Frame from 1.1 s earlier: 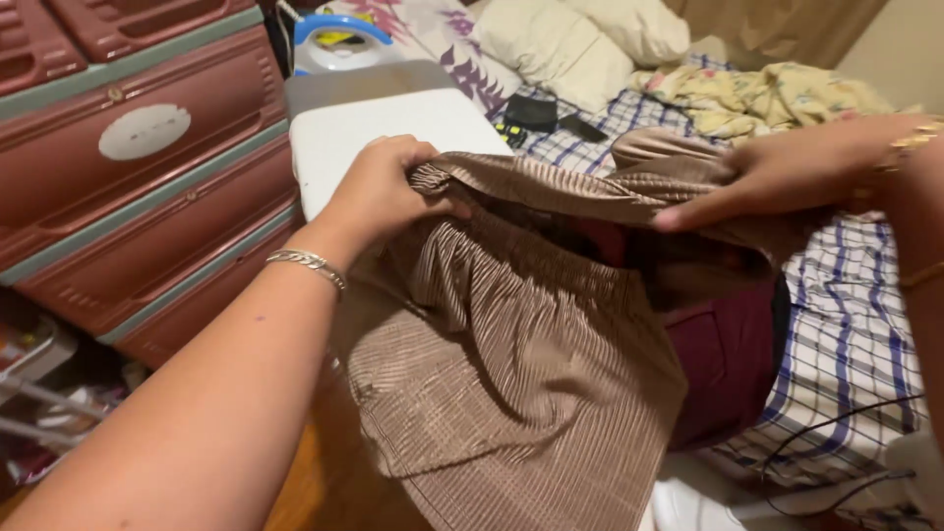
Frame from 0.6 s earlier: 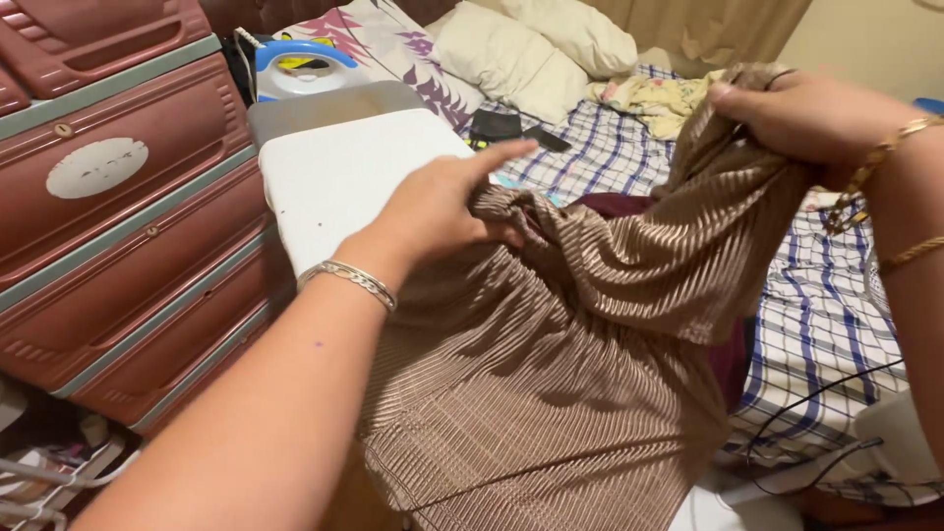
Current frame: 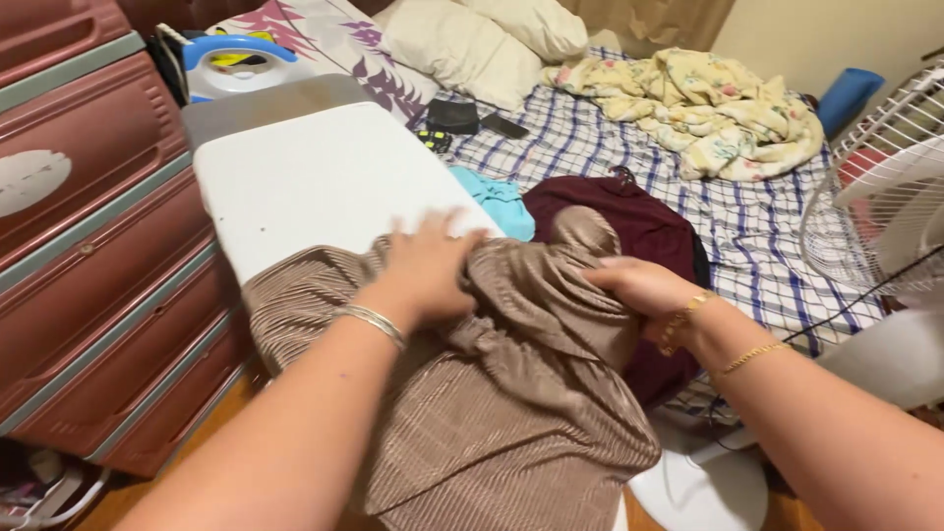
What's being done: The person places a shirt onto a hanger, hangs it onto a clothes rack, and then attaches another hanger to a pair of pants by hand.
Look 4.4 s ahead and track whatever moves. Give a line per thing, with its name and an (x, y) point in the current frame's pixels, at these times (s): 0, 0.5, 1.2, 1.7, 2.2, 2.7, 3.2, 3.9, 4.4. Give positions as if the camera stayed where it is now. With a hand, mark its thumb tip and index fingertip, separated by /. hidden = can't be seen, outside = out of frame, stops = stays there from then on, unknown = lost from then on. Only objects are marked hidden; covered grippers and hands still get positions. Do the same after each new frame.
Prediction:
brown striped shirt: (494, 332) (482, 368) (486, 362) (473, 349) (474, 349) (444, 274) (426, 304) (421, 341) (525, 347)
maroon plastic hanger: hidden (547, 269) (552, 215) (545, 252) (538, 286) (651, 238) (547, 209) (554, 199) (599, 178)
brown striped elastic-waist pants: (509, 442) (528, 464) (510, 458) (492, 453) (469, 439) (479, 437) (490, 428) (517, 506) (577, 463)
left hand: (469, 295)/(489, 230) (506, 321)/(546, 284) (473, 275)/(524, 237) (505, 273)/(531, 233) (469, 184)/(489, 169) (171, 128)/(235, 115) (381, 296)/(407, 316) (566, 424)/(571, 415) (646, 474)/(620, 404)
right hand: (579, 272)/(566, 287) (603, 218)/(605, 209) (612, 298)/(596, 310) (584, 253)/(567, 273) (583, 284)/(572, 288) (653, 263)/(627, 267) (550, 190)/(524, 196) (536, 204)/(533, 200) (580, 164)/(578, 160)

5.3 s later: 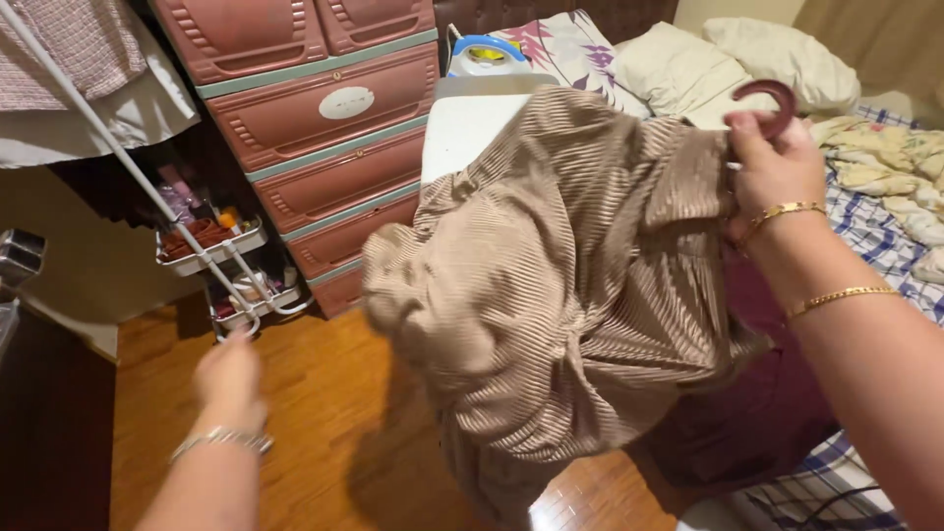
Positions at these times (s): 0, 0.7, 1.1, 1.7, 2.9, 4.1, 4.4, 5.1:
brown striped shirt: (531, 273) (513, 276) (615, 298) (811, 432) (769, 427) (749, 434) (772, 429) (801, 460)
maroon plastic hanger: (752, 133) (764, 151) outside outside outside (893, 271) (937, 250) (941, 276)
brown striped elastic-waist pants: (656, 339) (702, 369) (845, 515) outside outside (902, 399) (939, 408) (864, 390)
left hand: (247, 324)/(252, 333) (411, 140)/(429, 155) (477, 135)/(487, 166) (830, 304)/(815, 263) outside (832, 282)/(825, 269) (879, 260)/(884, 239) (896, 274)/(893, 253)
right hand: (739, 118)/(733, 119) (755, 136)/(742, 145) outside outside (917, 504)/(873, 480) outside outside outside

